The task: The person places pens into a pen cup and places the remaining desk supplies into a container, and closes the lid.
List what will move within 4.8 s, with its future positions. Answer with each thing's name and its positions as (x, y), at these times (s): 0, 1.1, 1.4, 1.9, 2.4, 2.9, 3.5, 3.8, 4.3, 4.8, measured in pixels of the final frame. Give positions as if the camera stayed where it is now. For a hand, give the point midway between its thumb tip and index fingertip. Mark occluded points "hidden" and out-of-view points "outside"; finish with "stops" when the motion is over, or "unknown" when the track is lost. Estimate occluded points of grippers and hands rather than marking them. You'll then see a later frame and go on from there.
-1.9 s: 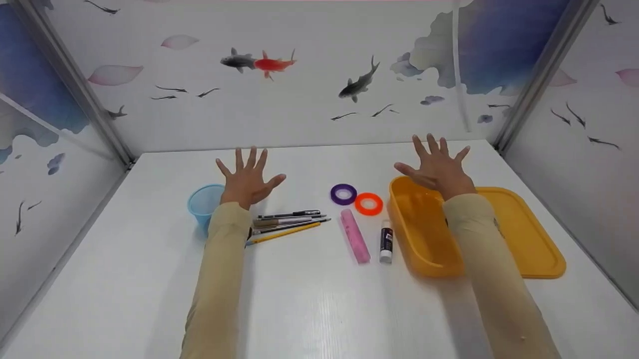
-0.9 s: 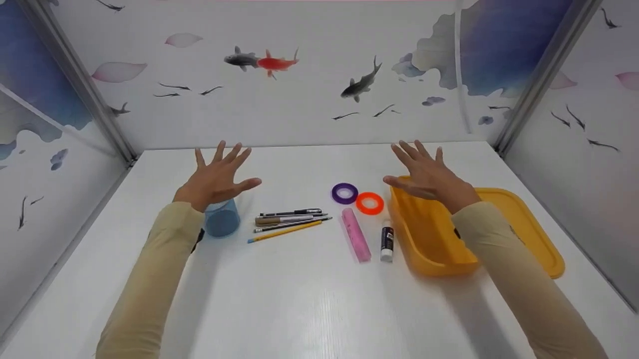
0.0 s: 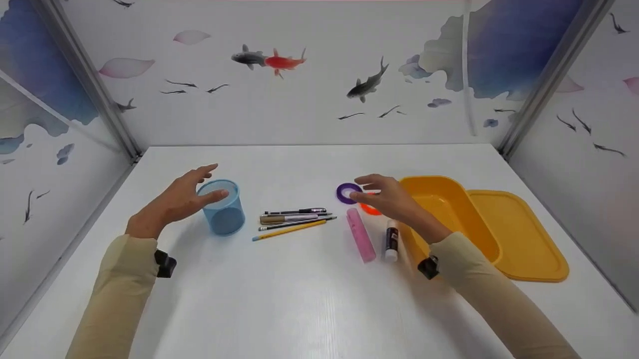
yellow pencil: (290, 230) (290, 230) (290, 230) (290, 228) (291, 230) (286, 227) (285, 218) (284, 204) (266, 181) (245, 182)
left hand: (228, 180) (218, 186) (219, 192) (220, 194) stops
right hand: (356, 191) (327, 220) (325, 223) (325, 225) (327, 229) (321, 220) (315, 195) (310, 183) (299, 159) (275, 159)

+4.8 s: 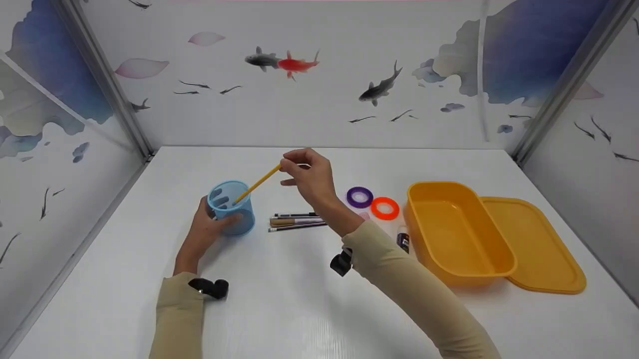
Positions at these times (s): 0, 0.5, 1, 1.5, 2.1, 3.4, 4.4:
yellow pencil: (257, 184) (249, 195) (245, 197) stops
right hand: (288, 162) (275, 177) (269, 183) (262, 188) (284, 183) (330, 191) (335, 213)

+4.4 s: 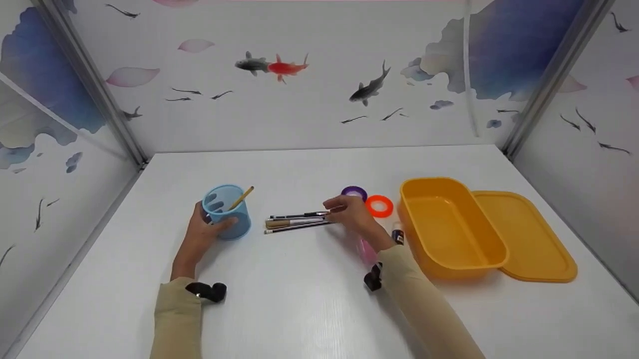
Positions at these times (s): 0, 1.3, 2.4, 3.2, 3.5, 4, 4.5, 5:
black pencil: (303, 226) (302, 227) (292, 217) (281, 200) (275, 186) (266, 174) (256, 183) (248, 193)
pink rectangular stick: (366, 249) (365, 245) (360, 227) stops
right hand: (330, 212) (335, 223) (323, 198) (317, 176) (311, 166) (300, 155) (284, 165) (275, 180)

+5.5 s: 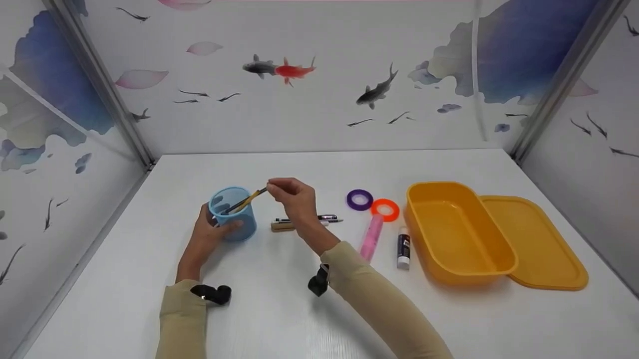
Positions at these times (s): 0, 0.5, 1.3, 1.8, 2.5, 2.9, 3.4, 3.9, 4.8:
right hand: (275, 186) (277, 182) (274, 186) (302, 194) (319, 209) (322, 213) (324, 221) (323, 229) (317, 221)

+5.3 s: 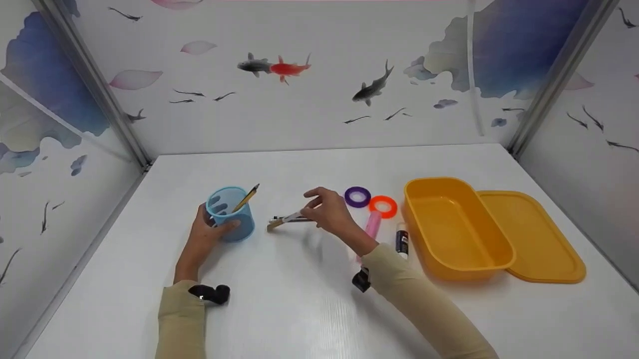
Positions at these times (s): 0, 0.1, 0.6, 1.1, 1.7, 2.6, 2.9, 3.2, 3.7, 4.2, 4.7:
white marker with gold cap: (287, 219) (285, 219) (282, 209) (274, 187) (262, 171) (249, 190) (245, 195) (243, 199) (235, 208) stops
right hand: (308, 206) (306, 203) (299, 187) (294, 166) (283, 150) (269, 171) (265, 177) (260, 184) (266, 186) (283, 189) (309, 191)

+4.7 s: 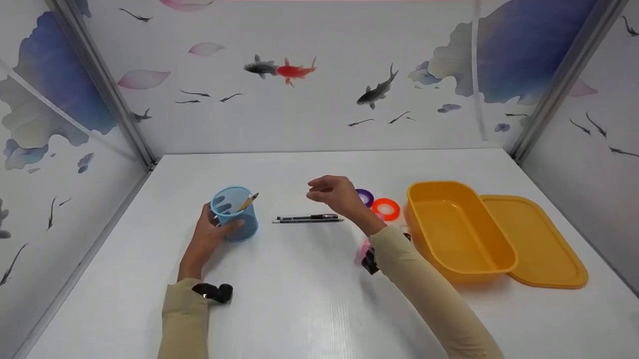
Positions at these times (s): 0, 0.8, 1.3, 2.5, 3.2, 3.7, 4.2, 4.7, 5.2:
black gel pen: (307, 217) (307, 217) (307, 217) (312, 207) (320, 199) (319, 199) (319, 191) (312, 177) (289, 171)
right hand: (313, 193) (332, 203) (333, 212) (335, 209) (342, 195) (340, 187) (339, 175) (334, 164) (314, 157)

